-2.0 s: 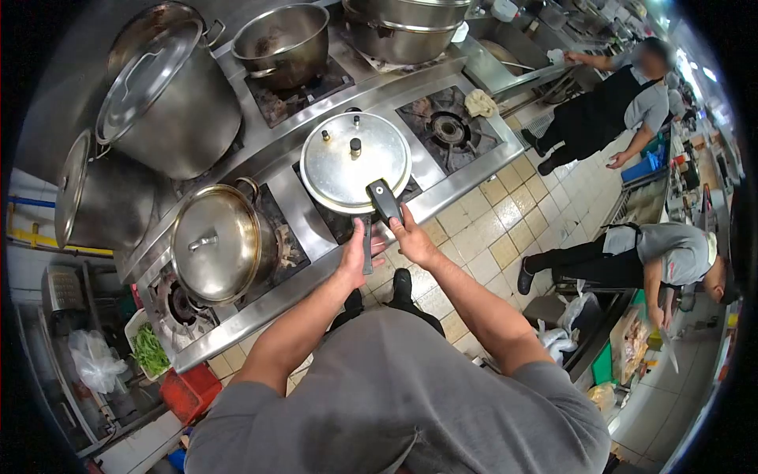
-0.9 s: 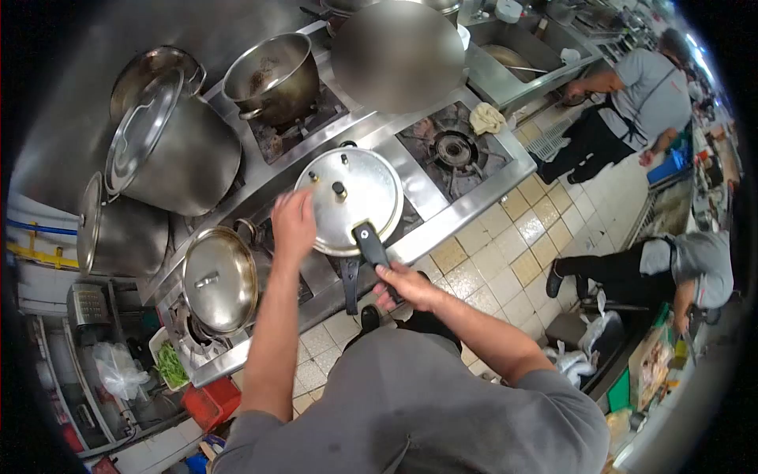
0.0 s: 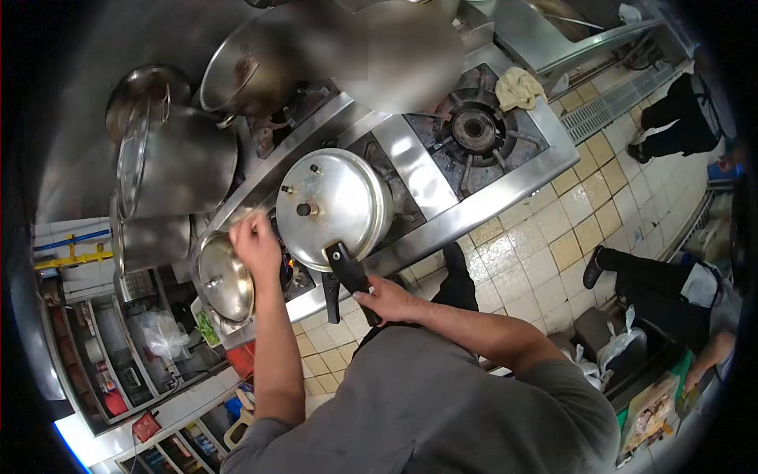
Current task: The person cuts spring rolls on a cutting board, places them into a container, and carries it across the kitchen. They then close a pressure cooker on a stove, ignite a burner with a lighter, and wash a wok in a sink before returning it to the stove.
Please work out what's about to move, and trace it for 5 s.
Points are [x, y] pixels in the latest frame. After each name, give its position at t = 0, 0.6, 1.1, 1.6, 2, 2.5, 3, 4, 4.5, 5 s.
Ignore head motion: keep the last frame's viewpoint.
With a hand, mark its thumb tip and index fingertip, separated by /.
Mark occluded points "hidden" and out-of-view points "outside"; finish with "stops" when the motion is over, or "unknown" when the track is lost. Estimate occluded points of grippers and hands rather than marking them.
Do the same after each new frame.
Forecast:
left hand: [265, 211]/[259, 209] [322, 283]/[352, 278] [323, 296]/[337, 287] [352, 304]/[348, 288] [351, 312]/[342, 304] [523, 147]/[509, 142] [717, 159]/[712, 157] [677, 73]/[674, 72] [702, 94]/[699, 93] unknown
right hand: [356, 293]/[363, 284] [335, 288]/[344, 278] [333, 291]/[352, 278] [510, 347]/[521, 348] [555, 328]/[556, 336] [630, 235]/[628, 240] [623, 281]/[621, 285] [728, 176]/[726, 179] unknown

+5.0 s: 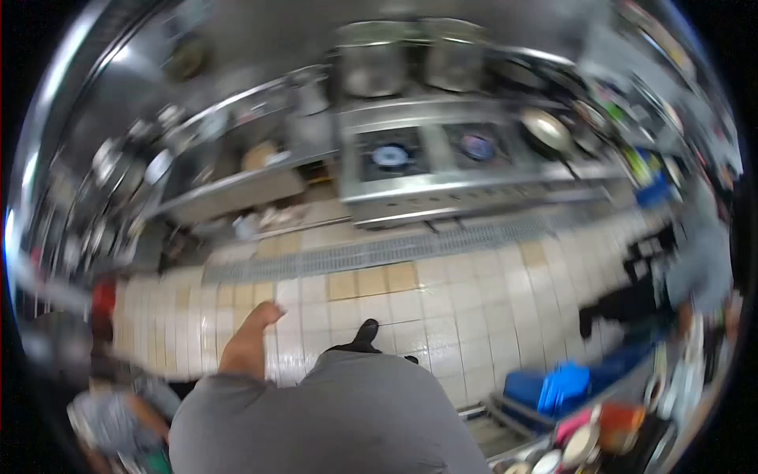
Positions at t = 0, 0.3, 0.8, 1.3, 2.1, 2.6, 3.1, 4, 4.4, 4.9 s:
long orange gas lighter: hidden hidden hidden [303, 165] [106, 273] [121, 235] [102, 250] [104, 255] [108, 279] [142, 334]
left hand: [284, 309]/[277, 313] [299, 310]/[295, 306] [252, 338]/[251, 341] [184, 315]/[189, 318] [143, 343]/[147, 344] [113, 313]/[116, 315] [104, 294]/[108, 298] [112, 267]/[113, 266] stops
right hand: [654, 434]/[657, 441] [638, 381]/[644, 385] [585, 339]/[592, 338] [310, 165]/[307, 162] [112, 269]/[107, 269] [122, 238]/[122, 233] [102, 250]/[102, 248] [102, 259]/[105, 255] [106, 284]/[110, 279] [139, 334]/[144, 333]

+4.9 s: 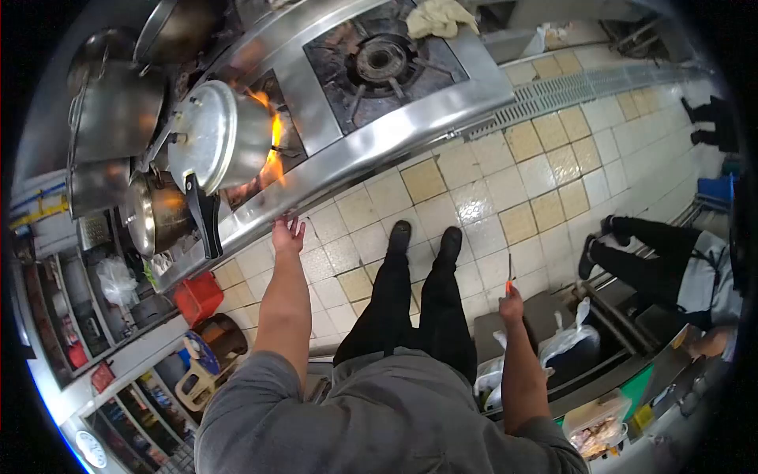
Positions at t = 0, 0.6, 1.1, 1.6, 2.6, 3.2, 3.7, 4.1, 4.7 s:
long orange gas lighter: [509, 287] [503, 290] [509, 285] [505, 284] [495, 296] [553, 262] [635, 228] [696, 201] hidden
left hand: [280, 210]/[282, 209] [282, 212]/[281, 210] [285, 210]/[276, 211] [350, 267]/[341, 252] [295, 214]/[278, 215] [466, 212]/[461, 194] [611, 83]/[604, 80] [587, 89]/[582, 83] [716, 135]/[712, 135]
right hand: [501, 293]/[507, 282] [496, 298]/[504, 285] [503, 294]/[510, 281] [500, 293]/[505, 277] [490, 300]/[494, 293] [553, 269]/[556, 257] [632, 232]/[636, 229] [697, 202]/[693, 200] unknown

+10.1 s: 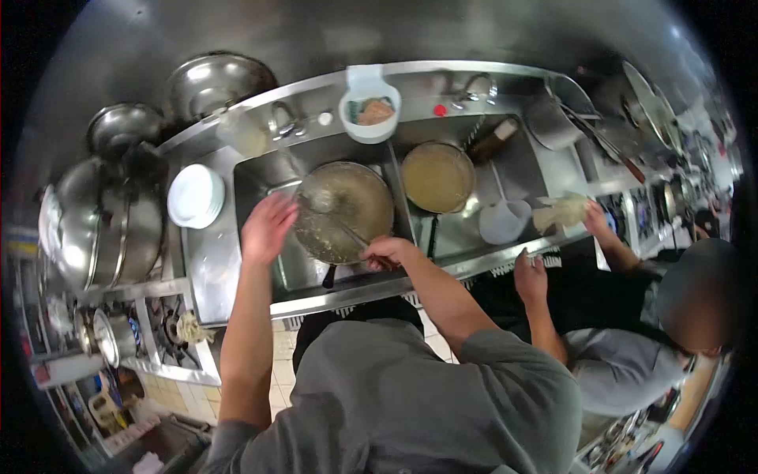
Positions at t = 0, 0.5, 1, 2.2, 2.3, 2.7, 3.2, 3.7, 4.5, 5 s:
long metal ladle with wooden handle: [346, 228] [370, 214] [365, 196] [345, 208] [354, 212] [364, 212] [306, 174] [321, 168] [302, 169] [294, 157]
left hand: [266, 198]/[276, 191] [298, 137]/[303, 141] [317, 169]/[321, 166] [314, 171]/[310, 170] [314, 175]/[320, 177] [326, 179]/[326, 179] [297, 174]/[299, 170] [319, 179]/[316, 166] [299, 183]/[299, 180] [298, 157]/[301, 153]
right hand: [369, 256]/[370, 261] [399, 265]/[392, 240] [399, 274]/[394, 244] [362, 260]/[359, 244] [356, 261]/[353, 248] [373, 265]/[361, 234] [275, 164]/[273, 166] [262, 177]/[278, 176] [273, 161]/[277, 154] [272, 156]/[276, 151]

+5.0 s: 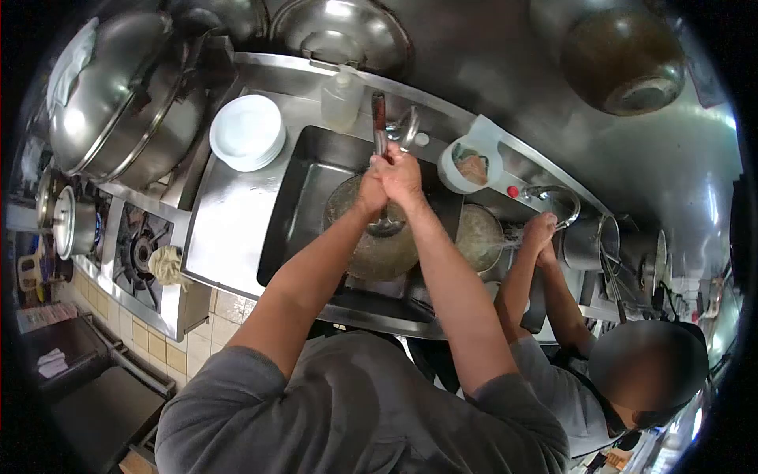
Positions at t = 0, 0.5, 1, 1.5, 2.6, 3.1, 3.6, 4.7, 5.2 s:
long metal ladle with wooden handle: [380, 160] [384, 189] [417, 253] [537, 243] [608, 276] stops
large metal wok: [374, 229] [374, 229] [374, 229] [374, 229] [374, 229] [378, 226] [409, 214] [347, 239] [342, 239]
bamboo wok brush: hidden hidden hidden hidden [526, 238] [527, 232] [523, 237] [379, 244] [371, 247]
left hand: [398, 172]/[400, 169] [393, 205]/[401, 193] [402, 212]/[406, 206] [405, 153]/[404, 162] [340, 267]/[335, 269] [346, 280]/[332, 280] [395, 235]/[383, 225] [302, 260]/[302, 260] [293, 256]/[296, 258]
right hand: [374, 155]/[378, 150] [382, 192]/[382, 178] [419, 284]/[413, 269] [498, 294]/[525, 274] [558, 215]/[557, 211] [544, 226]/[543, 230] [532, 227]/[540, 228] [393, 273]/[398, 253] [389, 277]/[385, 252]

